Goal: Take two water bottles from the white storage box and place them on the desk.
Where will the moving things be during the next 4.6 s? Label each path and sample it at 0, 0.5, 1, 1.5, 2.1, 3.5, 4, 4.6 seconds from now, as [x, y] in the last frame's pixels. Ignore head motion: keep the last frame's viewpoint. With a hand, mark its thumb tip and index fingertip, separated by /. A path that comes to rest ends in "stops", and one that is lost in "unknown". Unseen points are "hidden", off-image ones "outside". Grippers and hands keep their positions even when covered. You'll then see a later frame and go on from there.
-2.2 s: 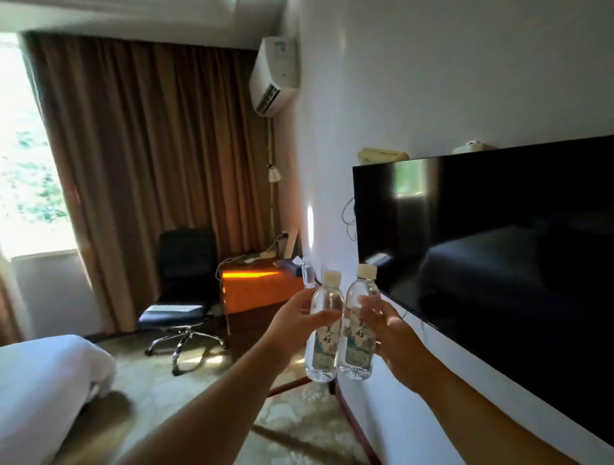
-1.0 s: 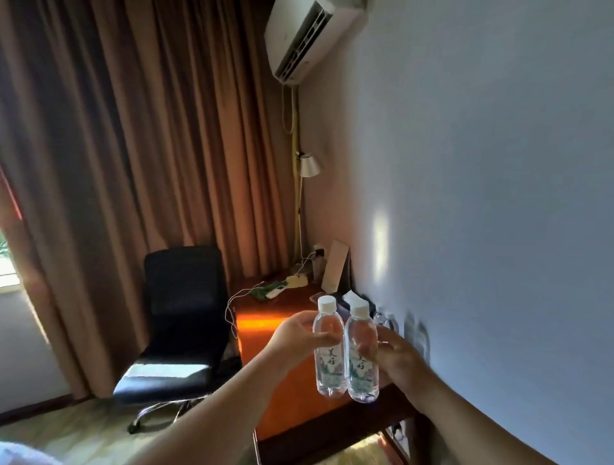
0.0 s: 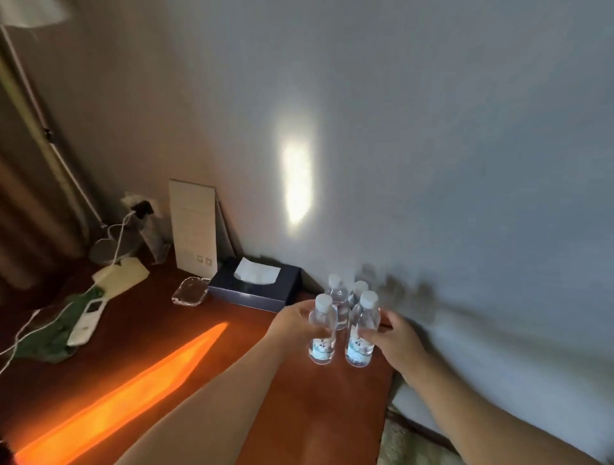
left hand: [330, 335]/[324, 305] [327, 329]/[324, 302] [331, 310]/[314, 276] [507, 264]/[514, 268] unknown
right hand: [356, 337]/[366, 317] [346, 344]/[360, 322] [370, 343]/[382, 317] [594, 336]/[601, 324] unknown

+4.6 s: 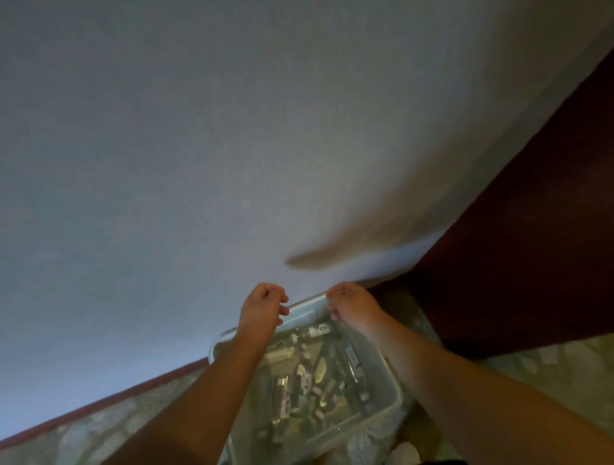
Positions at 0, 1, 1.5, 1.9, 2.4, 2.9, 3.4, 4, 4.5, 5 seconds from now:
clear water bottle with white cap: hidden [300, 376] [278, 348] [208, 332] hidden hidden hidden hidden hidden hidden
clear water bottle with white cap: hidden [313, 339] [302, 336] [237, 333] hidden hidden hidden hidden hidden hidden
left hand: [277, 293]/[284, 295] [311, 384]/[293, 370] [293, 350]/[274, 342] [204, 332]/[196, 320] unknown
right hand: [331, 294]/[327, 299] [318, 336]/[317, 323] [293, 351]/[298, 331] [227, 348]/[232, 328] unknown

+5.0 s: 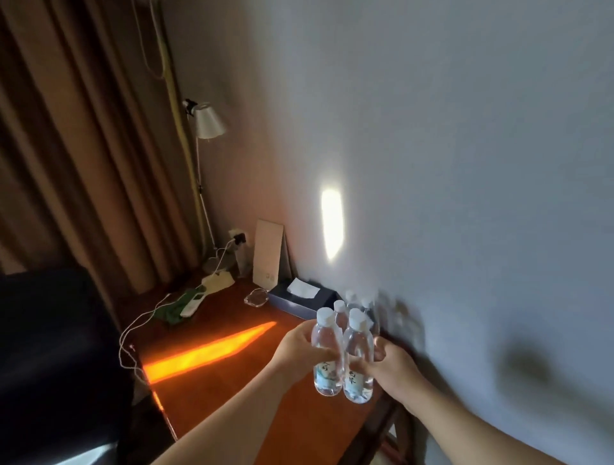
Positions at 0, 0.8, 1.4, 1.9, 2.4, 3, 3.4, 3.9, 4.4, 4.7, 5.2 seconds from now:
clear water bottle with white cap: [358, 358] [341, 351] [340, 348] [340, 348] hidden hidden hidden hidden hidden hidden hidden
left hand: [343, 357]/[333, 329] [326, 348]/[329, 326] [321, 354]/[325, 325] [369, 270]/[358, 280] unknown
right hand: [345, 363]/[353, 352] [334, 359]/[346, 346] [335, 357]/[361, 345] [398, 321]/[392, 321] unknown

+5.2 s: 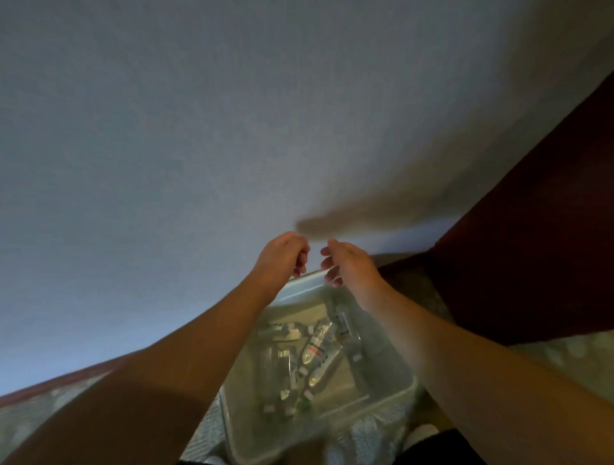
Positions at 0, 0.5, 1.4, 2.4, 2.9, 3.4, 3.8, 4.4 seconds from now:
clear water bottle with white cap: [285, 332] [285, 332] [288, 337] [158, 315] hidden hidden hidden hidden
clear water bottle with white cap: hidden hidden [310, 349] [216, 285] hidden hidden hidden hidden
left hand: [301, 244]/[306, 255] [301, 306]/[304, 311] [285, 343]/[279, 323] [167, 308]/[176, 302] unknown
right hand: [330, 242]/[320, 257] [312, 318]/[310, 318] [313, 356]/[313, 342] [188, 274]/[193, 261] unknown

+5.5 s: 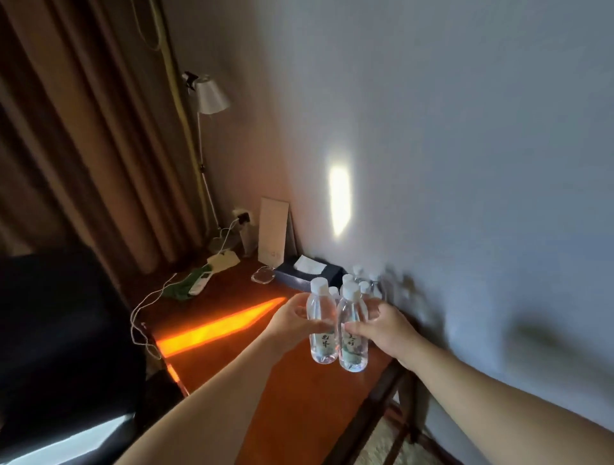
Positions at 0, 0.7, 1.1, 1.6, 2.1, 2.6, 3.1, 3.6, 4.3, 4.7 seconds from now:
clear water bottle with white cap: [322, 322] [306, 316] [312, 311] [311, 309] [311, 309] hidden hidden hidden hidden hidden
clear water bottle with white cap: [352, 328] [342, 336] stops
left hand: [337, 327]/[320, 297] [317, 336]/[324, 313] [321, 335]/[325, 312] [311, 339]/[315, 325] [355, 322]/[357, 328] outside unknown
right hand: [343, 329]/[347, 316] [327, 333]/[349, 322] [327, 339]/[348, 327] [326, 343]/[350, 331] [391, 342]/[397, 337] unknown

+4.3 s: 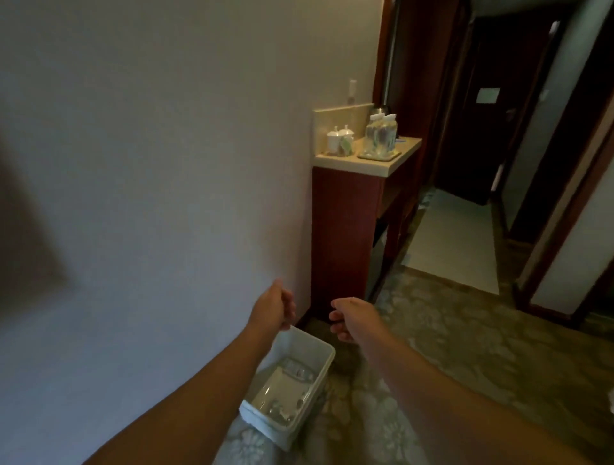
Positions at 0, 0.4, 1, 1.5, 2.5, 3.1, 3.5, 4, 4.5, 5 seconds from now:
clear water bottle with white cap: hidden [281, 410] [281, 410] [281, 410] [266, 371] [217, 350] outside hidden hidden hidden
clear water bottle with white cap: hidden [305, 391] [305, 391] [305, 391] [283, 365] [219, 322] [8, 409] hidden hidden hidden
left hand: [276, 281]/[292, 299] [262, 266]/[273, 273] [249, 323]/[258, 324] [281, 403]/[279, 410] [270, 369]/[255, 370] [210, 339]/[197, 344] outside unknown
right hand: [334, 302]/[330, 306] [294, 270]/[292, 273] [286, 313]/[287, 314] [299, 388]/[295, 387] [286, 377]/[281, 371] [213, 322]/[203, 335] outside unknown

